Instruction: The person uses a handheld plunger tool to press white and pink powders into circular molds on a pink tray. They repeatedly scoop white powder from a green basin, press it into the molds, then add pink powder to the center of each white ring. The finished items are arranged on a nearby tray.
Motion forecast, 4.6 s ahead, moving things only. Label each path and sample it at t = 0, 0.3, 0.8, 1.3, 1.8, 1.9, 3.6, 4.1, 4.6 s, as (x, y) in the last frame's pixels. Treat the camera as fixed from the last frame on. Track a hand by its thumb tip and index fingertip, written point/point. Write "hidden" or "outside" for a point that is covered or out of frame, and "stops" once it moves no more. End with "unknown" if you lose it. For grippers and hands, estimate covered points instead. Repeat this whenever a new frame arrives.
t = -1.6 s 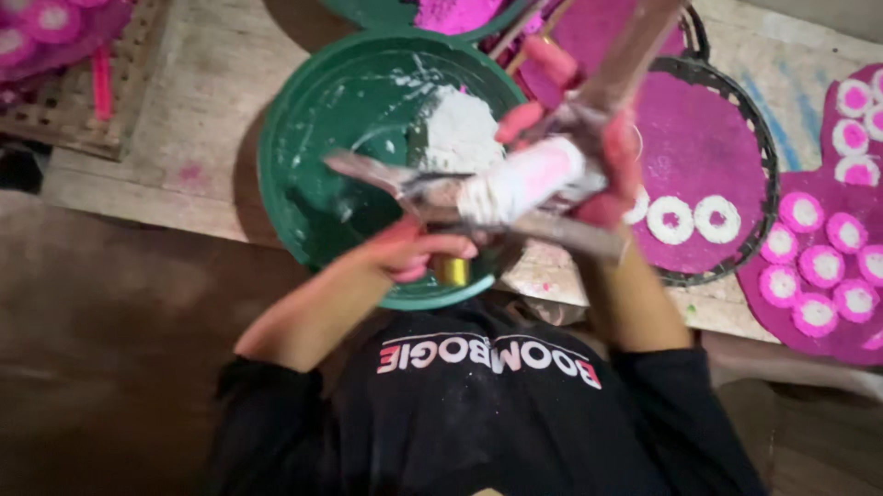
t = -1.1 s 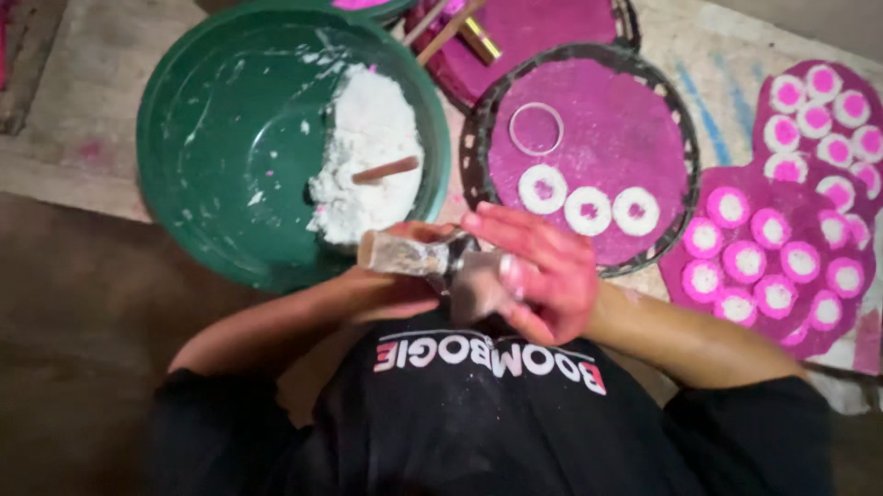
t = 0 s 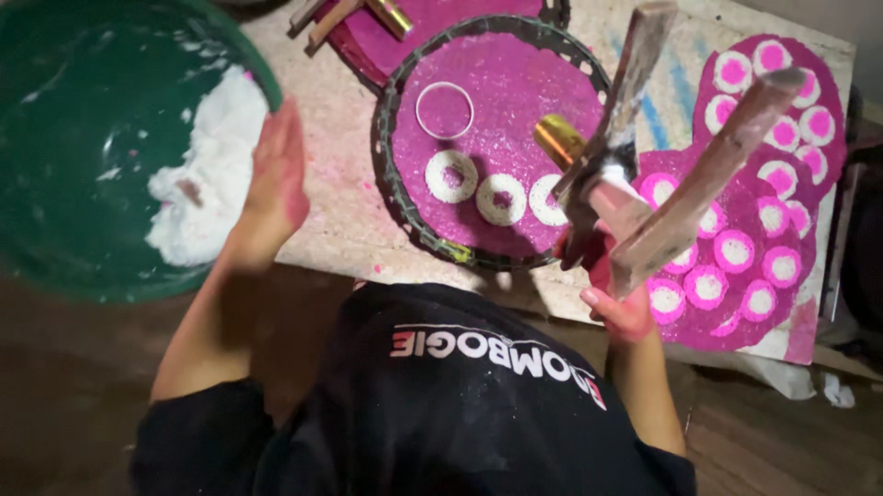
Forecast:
wooden press barrel with brass nozzle: (596, 168) (613, 173) (629, 177) (619, 184) (487, 234) (489, 242) (470, 161) (577, 192) (680, 215)
wooden press plunger: (669, 220) (684, 221) (689, 227) (676, 247) (544, 222) (547, 221) (507, 157) (634, 187) (735, 247)
thin white ring mold: (444, 110) (444, 110) (444, 110) (468, 158) (479, 170) (479, 170) (479, 170) (470, 173) (497, 140)
round black basket tray with pink liner: (494, 141) (506, 153) (523, 147) (531, 150) stops
green basin of white dough: (121, 145) (187, 158) stops
left hand: (291, 179)/(294, 108) (411, 140)/(377, 92) (437, 197)/(405, 151) (469, 187)/(463, 108) (441, 99)/(500, 85) (437, 129)/(495, 84) unknown
right hand: (587, 297)/(586, 222) (592, 294)/(590, 228) (606, 291)/(606, 232) (597, 300)/(601, 236) (584, 263)/(523, 281) (584, 264)/(525, 285) (536, 192)/(525, 200) (650, 244)/(600, 242) (721, 302)/(653, 244)

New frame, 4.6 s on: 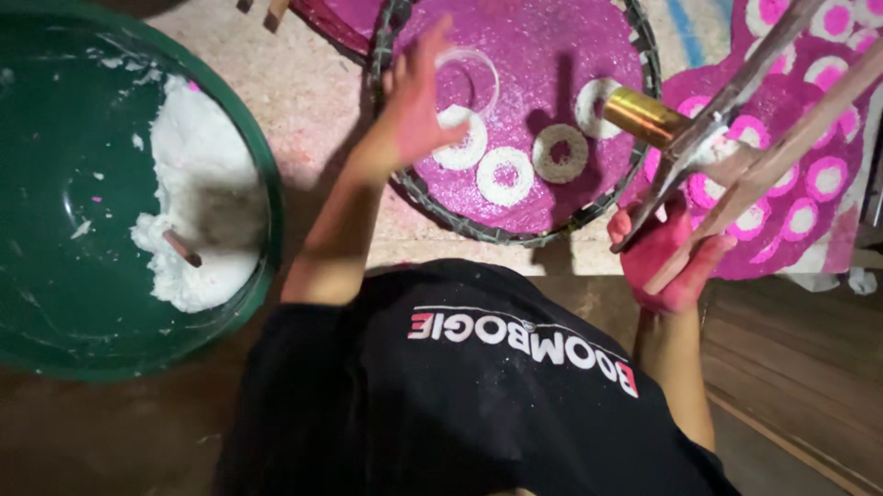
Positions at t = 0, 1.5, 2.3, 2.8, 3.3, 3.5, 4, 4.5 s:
wooden press barrel with brass nozzle: (690, 145) (491, 185) (471, 130) (448, 126) (612, 93) (628, 108) (630, 119) (479, 91)
wooden press plunger: (756, 176) (539, 156) (502, 104) (477, 98) (666, 86) (681, 113) (676, 123) (507, 44)
thin white ring mold: (465, 83) (460, 142) (460, 142) (460, 142) (450, 132) (454, 137) (450, 76) (447, 78)
left hand: (464, 135)/(435, 29) (386, 43)/(467, 31) (366, 24)/(391, 39) outside/(373, 35) (447, 165)/(446, 67) (458, 180)/(462, 79) (452, 95)/(438, 8) outside
right hand: (740, 244)/(658, 180) (581, 188)/(539, 213) (537, 131)/(549, 163) (514, 131)/(515, 148) (699, 138)/(626, 148) (708, 162)/(618, 170) (706, 167)/(620, 177) (549, 63)/(552, 121)

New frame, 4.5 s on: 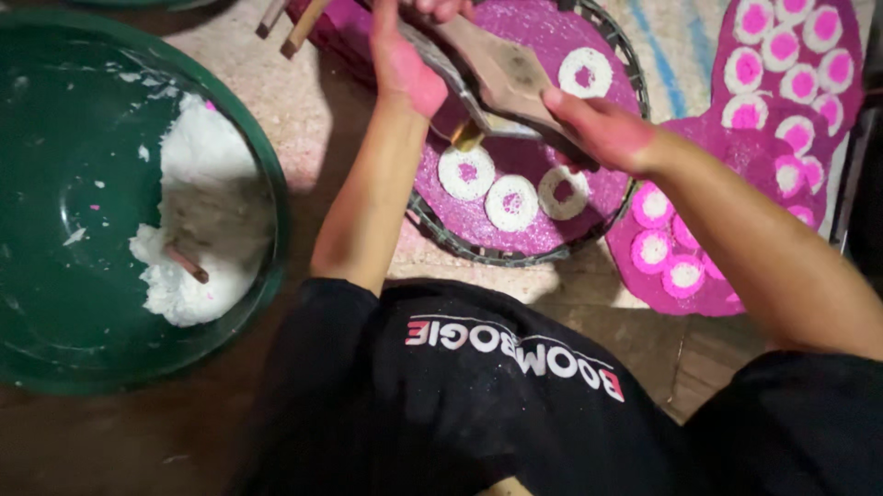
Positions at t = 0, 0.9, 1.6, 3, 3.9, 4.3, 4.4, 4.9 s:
wooden press barrel with brass nozzle: (486, 117) (450, 78) (590, 54) (371, 385) outside outside outside outside
wooden press plunger: (513, 76) (467, 50) (633, 45) (429, 414) outside outside outside outside
wooden-handled spatula: (186, 265) (186, 265) (186, 265) (186, 265) (107, 216) (87, 203) (77, 201) (5, 185)
thin white ring mold: (456, 103) (452, 106) (449, 99) (467, 69) stops
left hand: outside/(412, 7) outside (478, 98)/(435, 38) (428, 450)/(460, 389) outside outside outside outside
right hand: (552, 95)/(552, 149) (509, 68)/(516, 94) (664, 86)/(631, 127) (476, 427)/(489, 347) outside (22, 254)/(2, 232) (9, 233)/(5, 219) outside

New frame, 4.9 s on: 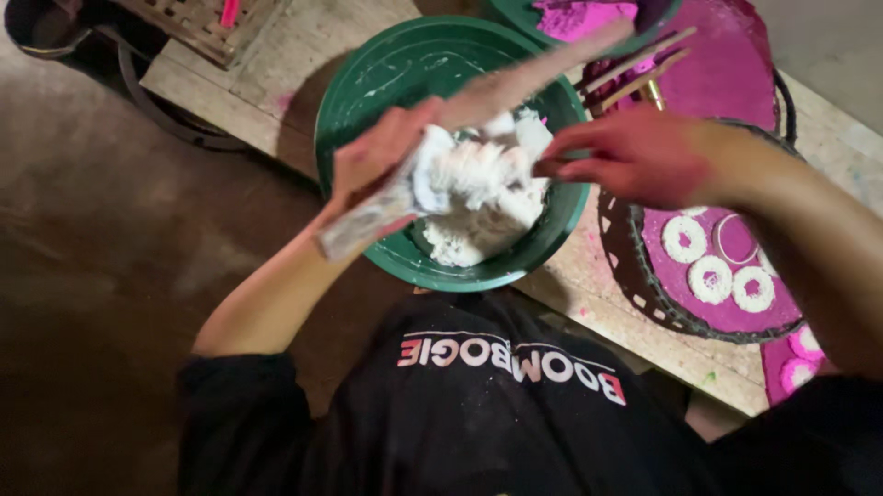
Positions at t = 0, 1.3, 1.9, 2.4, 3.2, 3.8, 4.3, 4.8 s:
wooden press barrel with brass nozzle: (421, 176) (388, 172) (378, 157) (340, 130) (357, 97) (324, 67) (527, 212) (689, 321)
wooden press plunger: (469, 107) (452, 93) (441, 68) (378, 44) (375, 5) outside (695, 145) (810, 272)
wooden-handled spatula: (531, 168) (458, 166) (468, 148) (464, 101) (434, 172) (475, 165) (494, 191) (513, 218)
left hand: (433, 167)/(418, 108) (416, 160)/(404, 94) (402, 148)/(389, 90) (386, 124)/(363, 77) (385, 92)/(347, 32) (364, 71)/(288, 5) (542, 258)/(576, 218) (684, 319)/(711, 285)
right hand: (549, 182)/(529, 168) (552, 186)/(531, 159) (566, 193)/(539, 138) (549, 162)/(518, 109) (467, 201)/(455, 168) (504, 195)/(482, 171) (795, 145)/(692, 87) outside/(860, 178)

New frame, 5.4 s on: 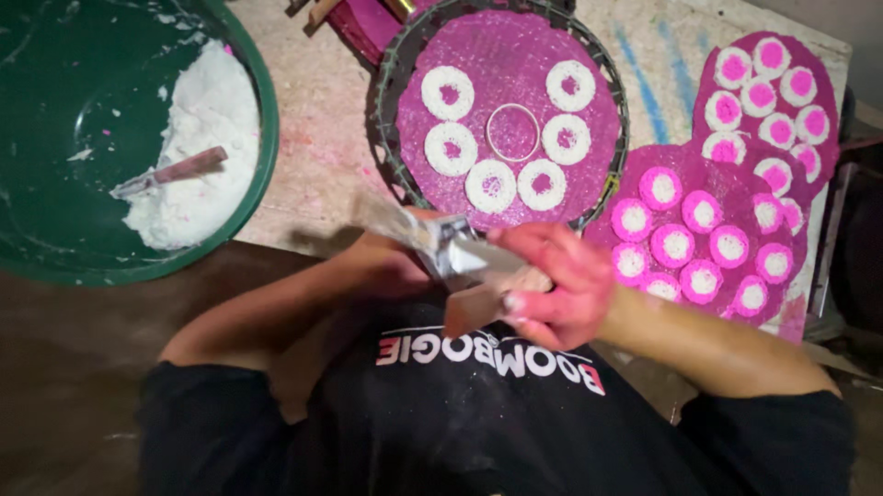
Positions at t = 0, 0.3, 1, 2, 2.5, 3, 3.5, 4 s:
wooden press barrel with brass nozzle: (444, 248) (464, 198) (645, 141) (533, 152) (548, 141) (530, 150) (658, 186) (702, 206)
wooden press plunger: (494, 292) (527, 213) (719, 172) (583, 147) (592, 142) (568, 149) (716, 209) (748, 236)
thin white ring mold: (513, 132) (513, 132) (518, 148) (524, 156) (524, 156) (524, 156) (531, 151) (530, 89)
left hand: (448, 276)/(472, 239) (477, 241)/(507, 216) (507, 185)/(519, 171) unknown
right hand: (508, 303)/(507, 283) (558, 264)/(565, 167) (656, 249)/(634, 191) (622, 176)/(582, 211) (616, 175)/(599, 210) (598, 181)/(573, 217) (726, 258)/(661, 233) (745, 284)/(679, 249)

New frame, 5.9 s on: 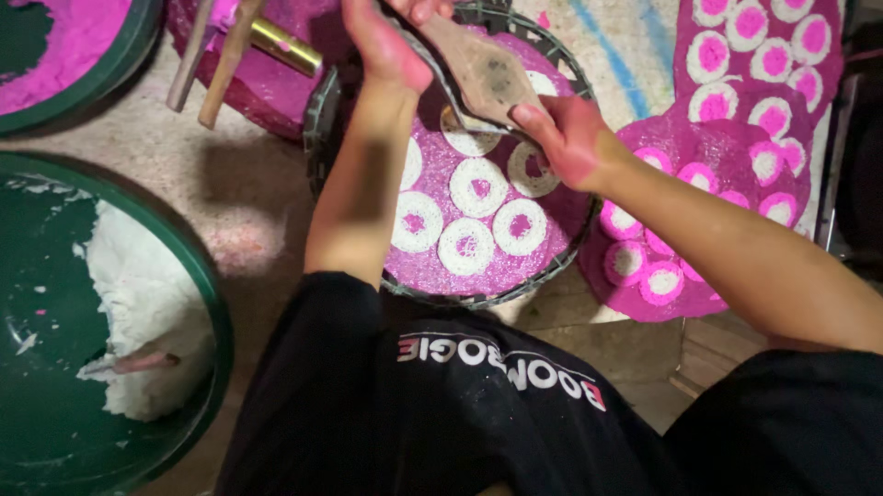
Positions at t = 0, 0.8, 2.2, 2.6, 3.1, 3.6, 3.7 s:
wooden press barrel with brass nozzle: (462, 103) (673, 152) outside (104, 490) outside outside outside
wooden press plunger: (490, 76) (724, 160) outside outside outside outside outside
thin white ring mold: (470, 124) (469, 129) (390, 6) stops
left hand: outside/(390, 11) (456, 171)/(487, 85) outside/(383, 473) outside/(147, 461) outside outside outside
right hand: (519, 114)/(521, 127) (743, 209)/(661, 191) outside/(488, 448) outside outside outside outside

